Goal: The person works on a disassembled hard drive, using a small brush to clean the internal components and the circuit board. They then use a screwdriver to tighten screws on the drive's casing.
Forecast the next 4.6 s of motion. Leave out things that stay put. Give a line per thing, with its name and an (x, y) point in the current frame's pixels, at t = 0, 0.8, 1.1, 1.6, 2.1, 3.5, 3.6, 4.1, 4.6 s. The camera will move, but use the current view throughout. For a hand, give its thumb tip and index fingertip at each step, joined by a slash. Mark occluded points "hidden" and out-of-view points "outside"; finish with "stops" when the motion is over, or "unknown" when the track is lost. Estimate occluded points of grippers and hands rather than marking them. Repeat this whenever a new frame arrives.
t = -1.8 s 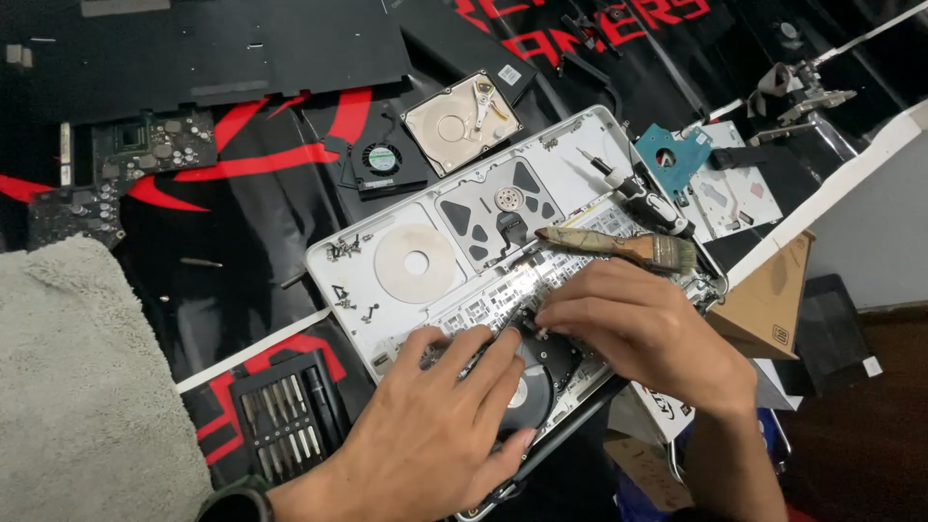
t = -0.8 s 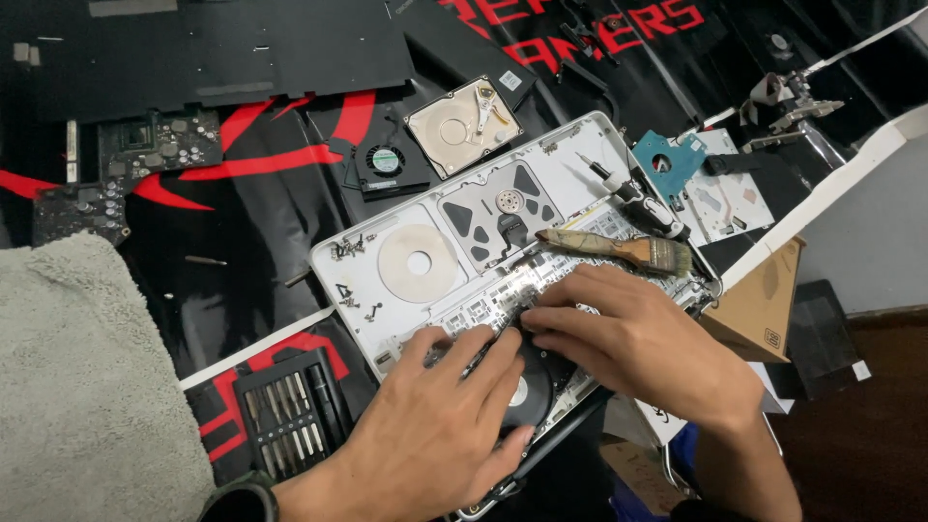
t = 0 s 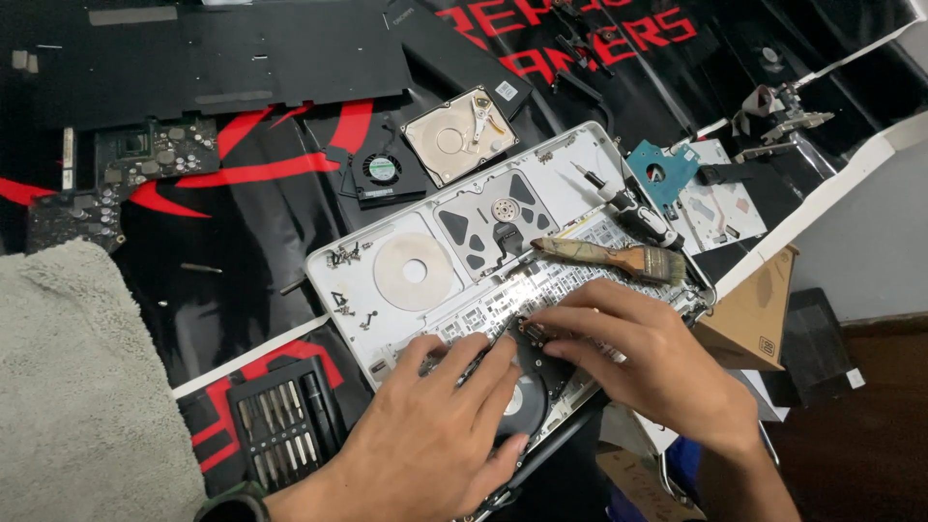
right hand: (551, 349)/(530, 307) (540, 338)/(525, 313) (562, 334)/(526, 333) (548, 344)/(526, 323) (533, 358)/(510, 329) (538, 349)/(523, 319) (541, 342)/(527, 316) (541, 336)/(543, 318) (547, 355)/(528, 340)

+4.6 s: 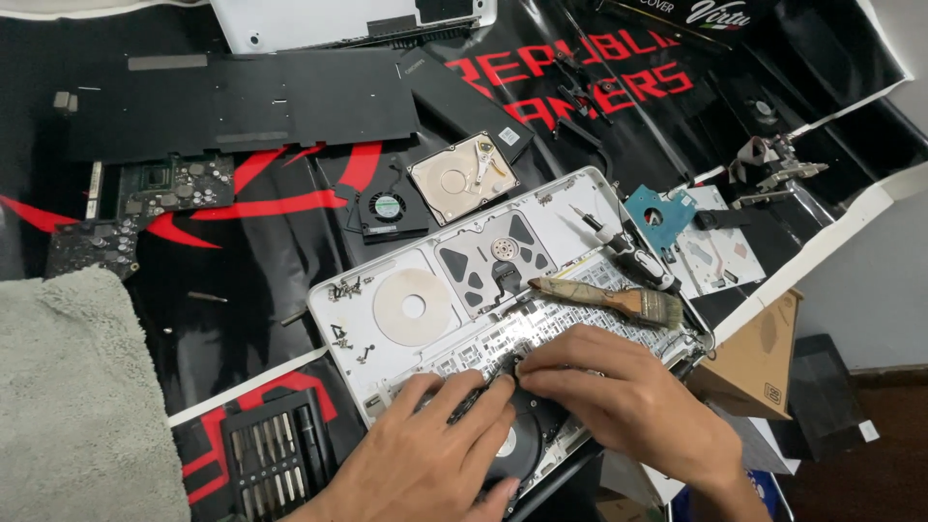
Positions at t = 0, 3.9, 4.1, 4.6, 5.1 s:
small metal hard drive magnet plate: (521, 373) (543, 391) (543, 391) (535, 387) (531, 386)
left hand: (515, 481)/(506, 410) (515, 493)/(515, 425) stops
right hand: (539, 395)/(521, 379) outside/(679, 505) (663, 368)/(629, 372) (556, 381)/(536, 377) (541, 398)/(529, 372)

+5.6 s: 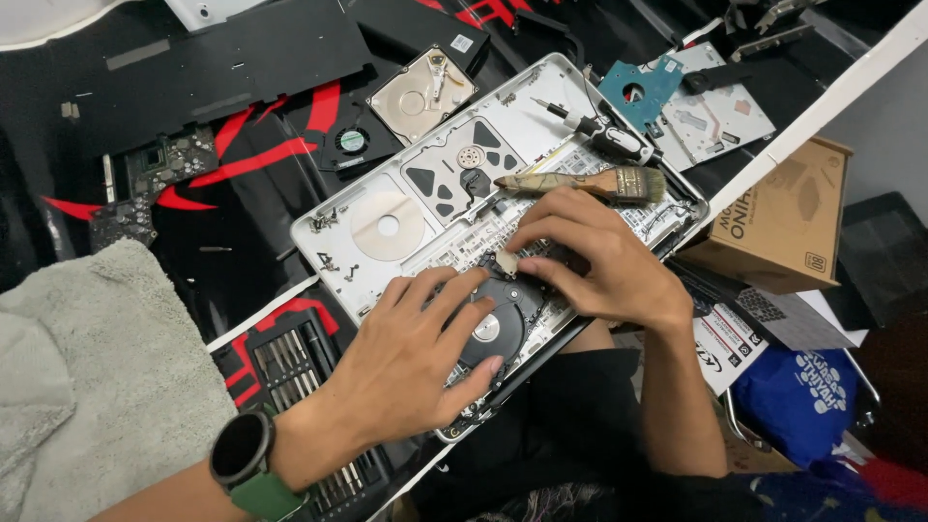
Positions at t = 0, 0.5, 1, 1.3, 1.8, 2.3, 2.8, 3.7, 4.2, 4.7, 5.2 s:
right hand: (514, 266)/(509, 250) (507, 259)/(506, 254) (495, 272)/(492, 257) (505, 290)/(500, 271) (504, 292)/(493, 260) (493, 304)/(497, 267) (495, 296)/(489, 273) (518, 299)/(481, 275) (523, 305)/(490, 289) (507, 295)/(492, 269) (512, 309)/(493, 276)

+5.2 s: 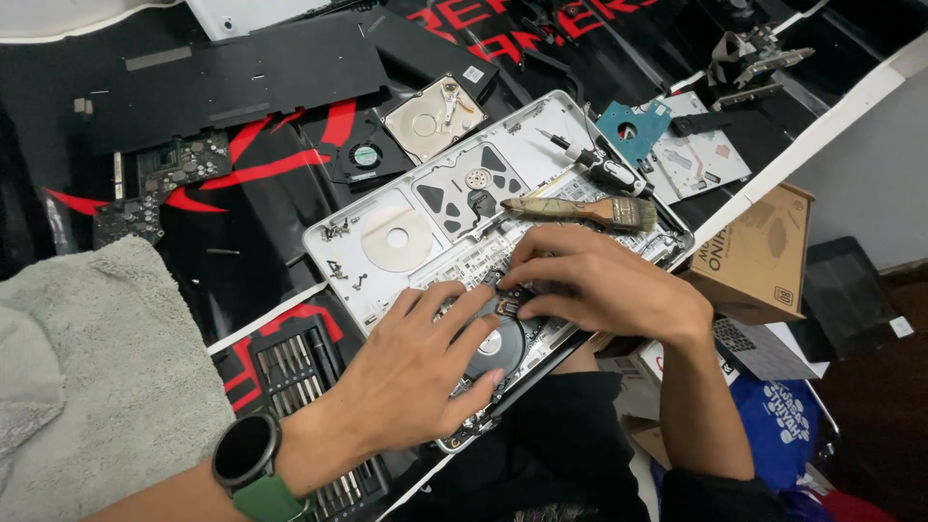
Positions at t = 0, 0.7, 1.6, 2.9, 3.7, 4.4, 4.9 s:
right hand: (519, 322)/(501, 291) (505, 302)/(499, 286) (513, 307)/(492, 276) (509, 314)/(510, 285) (508, 302)/(512, 280) (519, 298)/(509, 283) (521, 302)/(510, 283)

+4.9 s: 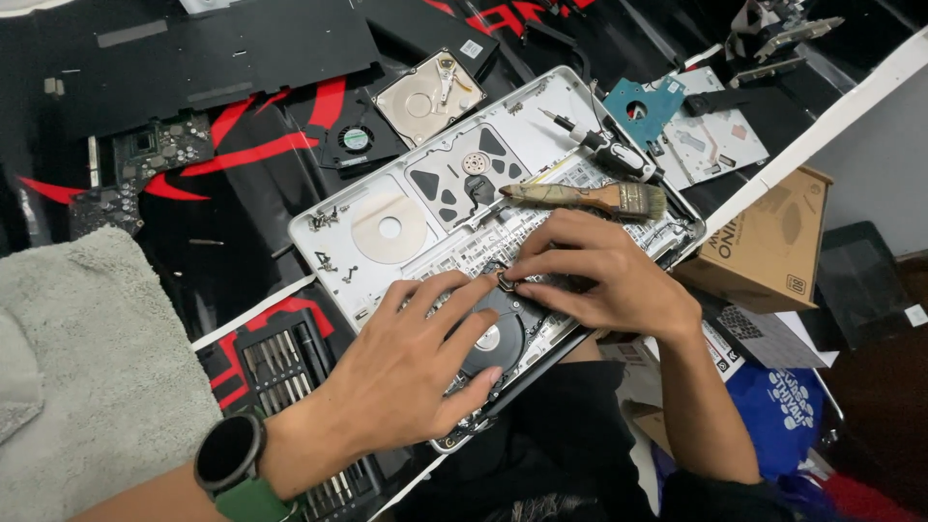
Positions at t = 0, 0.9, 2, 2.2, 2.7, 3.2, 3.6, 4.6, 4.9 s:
open black hard drive with exposed platter: (499, 325) (496, 324) (506, 321) (511, 315) (509, 309) (508, 317) (507, 316) (498, 320) (496, 321)
left hand: (499, 373)/(490, 318) (502, 370)/(487, 292) (548, 359)/(495, 250) (537, 352)/(503, 249) (532, 323)/(515, 237) (514, 292)/(517, 257) (519, 300)/(521, 255) (512, 299)/(519, 261) (509, 292)/(515, 262)
right hand: (519, 294)/(506, 275) (518, 300)/(499, 264) (532, 269)/(517, 259) (534, 269)/(515, 260) (546, 260)/(527, 258) (546, 281)/(533, 259) (531, 267)/(514, 255) (526, 302)/(520, 273) (522, 302)/(519, 273)

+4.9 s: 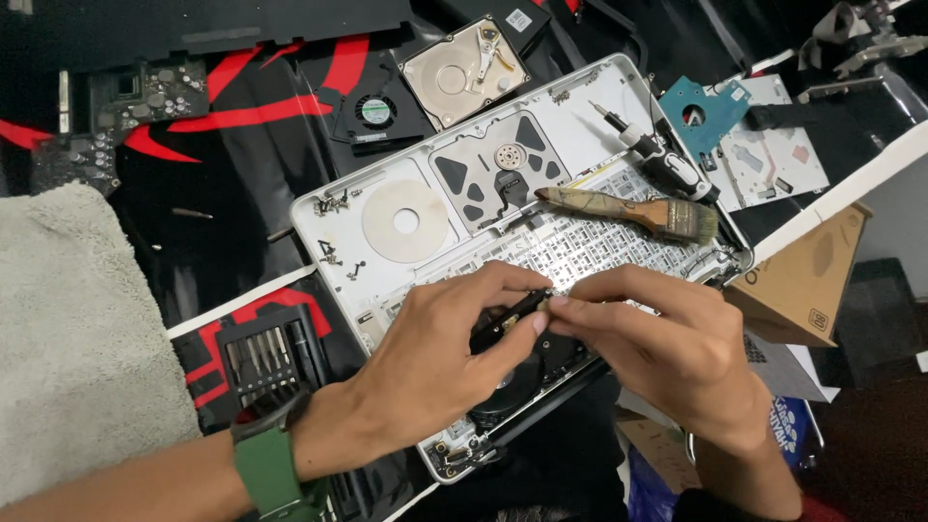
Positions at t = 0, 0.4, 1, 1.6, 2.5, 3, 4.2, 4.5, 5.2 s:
small metal hard drive magnet plate: (547, 306) (553, 313) (549, 311) (563, 324) (548, 319) (548, 309) (551, 327) stops
right hand: (554, 335)/(556, 304) (551, 336)/(565, 317) (549, 333)/(560, 309) (580, 316)/(577, 310) (551, 339)/(560, 307) (552, 330)/(552, 307) (566, 335)/(559, 292) (562, 339)/(554, 294) (560, 331)/(555, 299)

